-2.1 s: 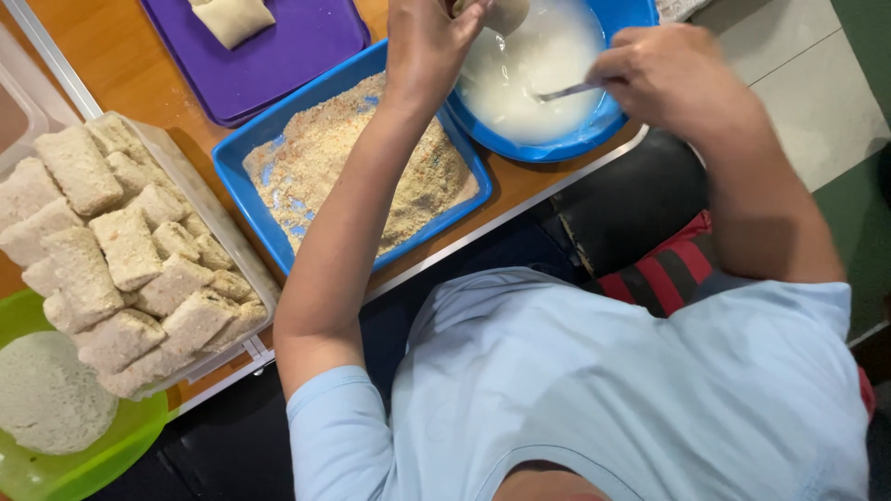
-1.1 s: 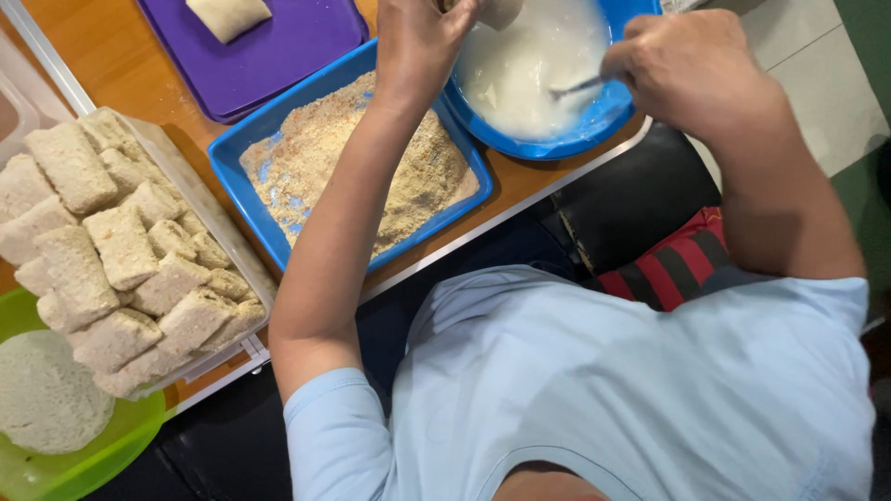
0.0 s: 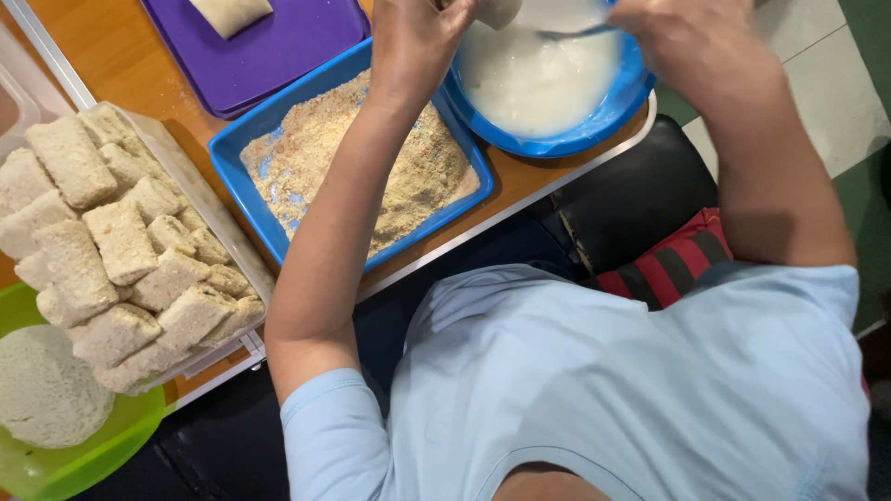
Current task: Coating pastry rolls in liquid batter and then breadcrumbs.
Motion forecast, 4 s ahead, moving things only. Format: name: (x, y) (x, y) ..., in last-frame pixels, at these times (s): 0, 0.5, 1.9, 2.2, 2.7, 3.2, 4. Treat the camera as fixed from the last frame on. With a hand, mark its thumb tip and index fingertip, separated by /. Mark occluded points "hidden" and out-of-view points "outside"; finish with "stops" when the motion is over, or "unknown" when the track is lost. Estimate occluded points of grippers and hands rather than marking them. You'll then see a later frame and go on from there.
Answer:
metal spoon: (578, 32) (625, 11) (579, 32) (573, 15) (588, 55) (584, 42) (576, 20)
pale pastry roll: (496, 11) (494, 12) (494, 16) (495, 16) (494, 20) (492, 29) (498, 47)
left hand: outside outside outside outside (481, 4)/outside (486, 21)/outside (493, 44)/outside
right hand: (647, 18)/(629, 22) outside/(668, 0) (641, 25)/(624, 29) (621, 11)/(598, 17) (644, 38)/(628, 40) (680, 32)/(660, 33) (641, 20)/(605, 18)

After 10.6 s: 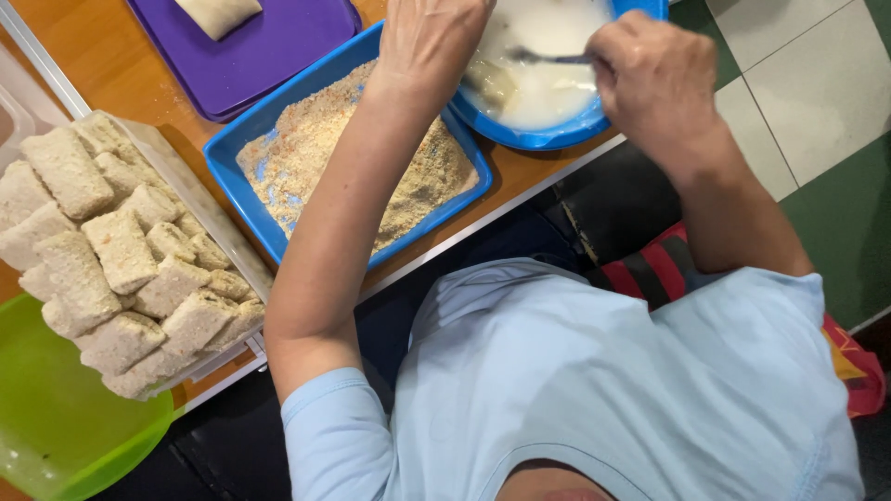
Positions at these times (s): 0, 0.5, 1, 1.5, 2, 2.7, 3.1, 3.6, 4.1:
metal spoon: (557, 58) (586, 55) (557, 75) (564, 86) (575, 87) (581, 86) (580, 89) (554, 63) hidden
pale pastry roll: hidden hidden (498, 90) (506, 98) (514, 101) (519, 107) (520, 110) (519, 107) (525, 79)
right hand: (605, 56)/(603, 61) (622, 42)/(621, 44) (596, 66)/(591, 67) (606, 77)/(601, 74) (610, 80)/(605, 69) (624, 78)/(619, 70) (625, 78)/(624, 79) (581, 59)/(583, 60) (526, 119)/(536, 65)

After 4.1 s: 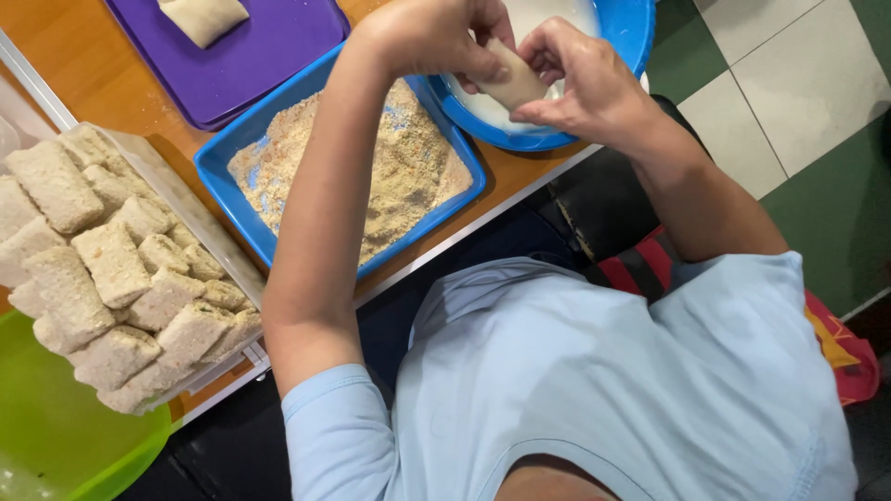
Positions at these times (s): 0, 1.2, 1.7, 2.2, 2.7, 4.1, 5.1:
pale pastry roll: (510, 77) (508, 6) (514, 7) (520, 7) (497, 14) (175, 241) (175, 241)
left hand: (499, 73)/(503, 51) (510, 19)/(491, 1) (510, 7)/(491, 2) (504, 5)/(490, 10) outside (336, 231)/(294, 218) (271, 205)/(260, 174)
right hand: (512, 117)/(519, 63) (534, 17)/(524, 16) (540, 6)/(528, 14) (527, 26)/(519, 22) (521, 30)/(515, 3) (374, 215)/(372, 175) (295, 168)/(280, 170)

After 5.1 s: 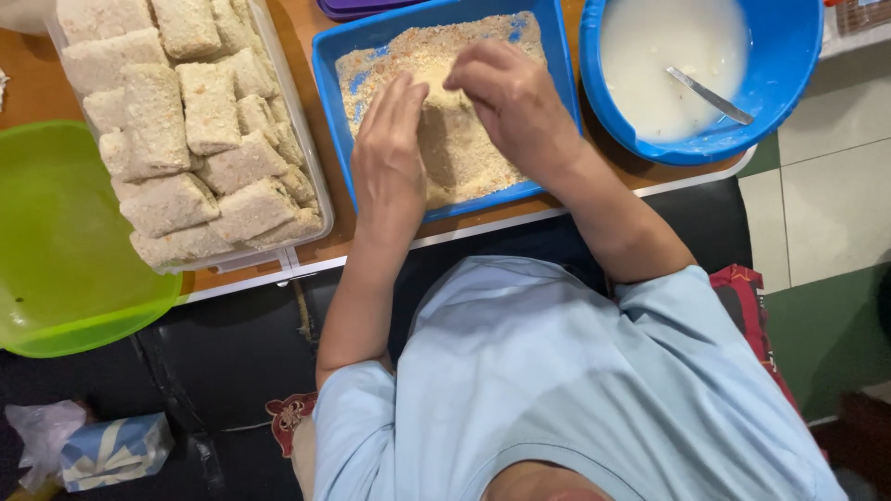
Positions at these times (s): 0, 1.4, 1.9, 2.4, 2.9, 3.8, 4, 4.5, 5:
left hand: (408, 116)/(420, 79) (402, 106)/(391, 58) (433, 171)/(384, 96) (448, 188)/(402, 111) (440, 150)/(438, 121) (447, 144)/(457, 87) (454, 145)/(459, 86) (452, 203)/(417, 134) (443, 164)/(431, 125)
right hand: (465, 87)/(455, 83) (442, 85)/(428, 66) (441, 135)/(403, 101) (492, 122)/(491, 104) (471, 146)/(458, 128) (487, 122)/(468, 78) (489, 128)/(473, 82) (501, 173)/(509, 136) (466, 162)/(460, 149)

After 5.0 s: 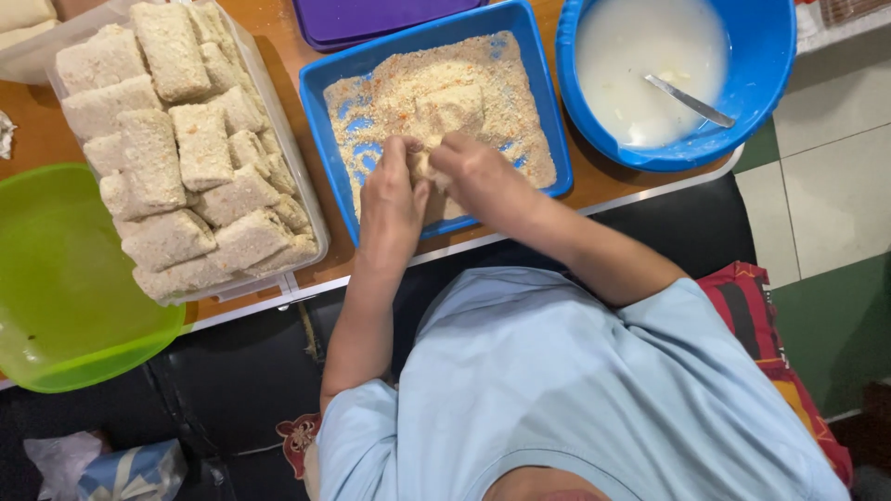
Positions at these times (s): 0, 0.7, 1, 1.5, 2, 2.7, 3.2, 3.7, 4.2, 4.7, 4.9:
pale pastry roll: (448, 104) (448, 104) (448, 104) hidden hidden hidden hidden hidden (430, 106) (434, 111) (445, 115)
left hand: (427, 183)/(412, 147) (439, 181)/(402, 111) (431, 196)/(407, 133) (423, 150)/(418, 98) (426, 166)/(415, 114) (421, 160)/(416, 133) (426, 152)/(416, 104) (431, 181)/(409, 133) (425, 138)/(409, 97) (436, 144)/(407, 88) (437, 177)/(418, 101)
right hand: (449, 180)/(441, 168) (495, 118)/(484, 99) (453, 208)/(440, 170) (475, 97)/(458, 73) (491, 126)/(480, 109) (447, 127)/(444, 118) (474, 113)/(463, 101) (449, 192)/(445, 152) (452, 98)/(443, 76) (442, 128)/(449, 94) (446, 135)/(450, 88)

